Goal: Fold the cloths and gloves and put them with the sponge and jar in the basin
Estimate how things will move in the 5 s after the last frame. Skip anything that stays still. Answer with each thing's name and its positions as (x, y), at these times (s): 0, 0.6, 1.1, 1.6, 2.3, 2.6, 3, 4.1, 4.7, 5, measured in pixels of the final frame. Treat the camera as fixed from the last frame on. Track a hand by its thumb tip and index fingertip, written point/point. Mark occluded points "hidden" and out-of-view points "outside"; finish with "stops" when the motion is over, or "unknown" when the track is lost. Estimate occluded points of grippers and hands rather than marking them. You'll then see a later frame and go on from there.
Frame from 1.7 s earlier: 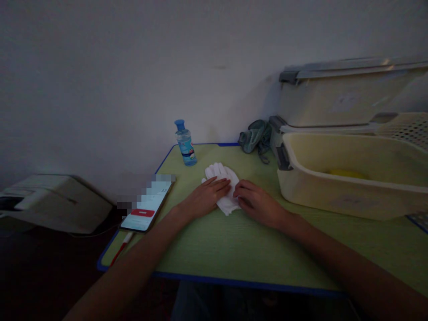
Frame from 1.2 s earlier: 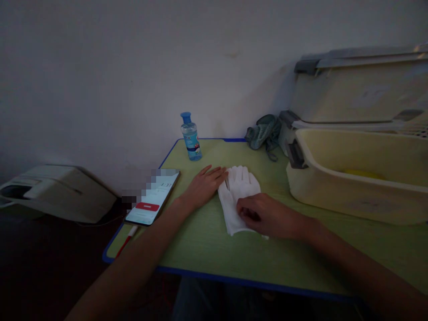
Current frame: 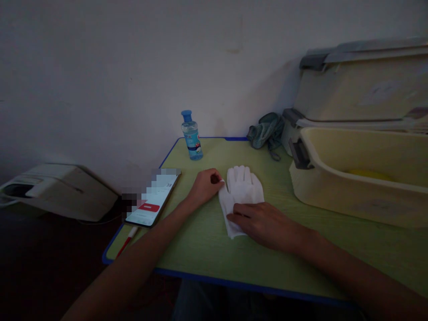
left hand: (222, 182)/(221, 182) (228, 171)/(231, 168) (231, 171)/(231, 172) (229, 173)/(230, 171) (235, 172)/(236, 172) (231, 172)/(235, 169) (235, 172)/(239, 172) (242, 169)/(246, 171) (254, 175)/(255, 175) (252, 172)/(252, 172)

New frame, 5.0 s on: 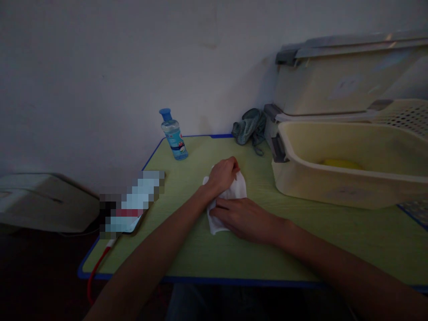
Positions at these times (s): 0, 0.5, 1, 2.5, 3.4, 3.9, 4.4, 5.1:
left hand: (237, 168)/(236, 168) (235, 169)/(235, 170) (233, 169)/(240, 169) (205, 167)/(203, 171) (211, 196)/(211, 190) (207, 201)/(217, 204) (206, 196)/(215, 201) (215, 210)/(224, 200)
right hand: (222, 216)/(216, 218) (222, 216)/(216, 218) (222, 218)/(216, 218) (222, 219)/(213, 221) (223, 207)/(215, 205) (228, 204)/(219, 206) (235, 231)/(228, 229) (243, 199)/(237, 197)

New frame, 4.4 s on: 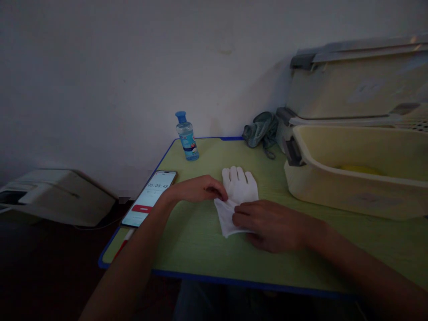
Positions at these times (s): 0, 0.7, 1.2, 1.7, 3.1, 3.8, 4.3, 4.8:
white cloth glove: (237, 201) (239, 194) (238, 195) (237, 187) (233, 182) (235, 183) (236, 183) (239, 179)
left hand: (217, 197)/(227, 203) (227, 211)/(236, 202) (227, 208)/(222, 207) (228, 198)/(220, 199) (223, 180)/(226, 177) (226, 177)/(233, 173) (230, 184)/(242, 177) (236, 191)/(240, 175)
right hand: (248, 234)/(240, 231) (257, 202)/(250, 199) (251, 199)/(252, 188) (249, 187)/(248, 172) (245, 175)/(247, 174) (241, 177)/(235, 180) (250, 194)/(235, 180) (250, 182)/(241, 178)

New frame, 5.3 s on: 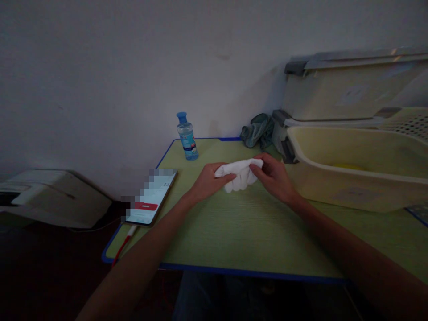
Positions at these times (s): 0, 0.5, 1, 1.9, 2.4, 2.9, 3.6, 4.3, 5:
white cloth glove: (239, 174) (239, 190) stops
left hand: (236, 174)/(234, 173) (231, 181)/(224, 169) (248, 199)/(245, 179) (238, 189)/(245, 183) (238, 189)/(244, 182) (238, 203)/(240, 193) (237, 202)/(240, 194) (234, 200)/(239, 195) (228, 195)/(235, 195)
right hand: (250, 165)/(251, 165) (247, 177)/(247, 173) (247, 178)/(245, 176) (253, 186)/(245, 192) (249, 187)/(246, 193) (244, 198)/(243, 201) (242, 202)/(240, 202) (250, 200)/(247, 203) (248, 201)/(240, 202)

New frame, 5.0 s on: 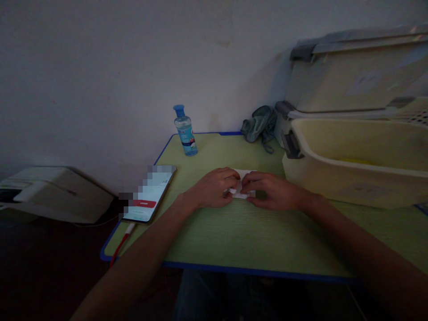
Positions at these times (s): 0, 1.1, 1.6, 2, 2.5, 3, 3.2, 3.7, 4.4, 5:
white cloth glove: (241, 184) (242, 176) (240, 173) (239, 173) (240, 174) stops
left hand: (229, 191)/(236, 192) (245, 192)/(246, 172) (244, 197)/(243, 175) (239, 191)/(243, 179) (230, 185)/(240, 181) (231, 180)/(240, 176) (232, 174)/(236, 174) (232, 165)/(233, 166) (235, 170)/(238, 173) (238, 182)/(242, 171)
right hand: (249, 198)/(241, 198) (256, 177)/(249, 182) (244, 192)/(241, 184) (253, 183)/(245, 180) (248, 185)/(241, 178) (254, 179)/(250, 180) (253, 176)/(250, 178) (251, 172)/(250, 178) (248, 176)/(241, 179) (249, 180)/(242, 179)

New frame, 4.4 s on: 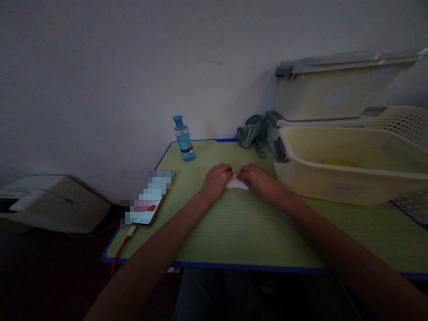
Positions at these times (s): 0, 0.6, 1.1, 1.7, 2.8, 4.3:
white cloth glove: (235, 182) (235, 180) (232, 174) (232, 170) (229, 179) (226, 182)
left hand: (229, 174)/(233, 177) (233, 185)/(236, 175) (229, 169)/(226, 172) (230, 169)/(224, 169) (225, 166)/(226, 168) (227, 163)/(224, 170)
right hand: (242, 179)/(236, 182) (243, 183)/(236, 182) (238, 171)/(240, 173) (238, 166)/(242, 171) (235, 177)/(239, 168) (227, 191)/(223, 173)

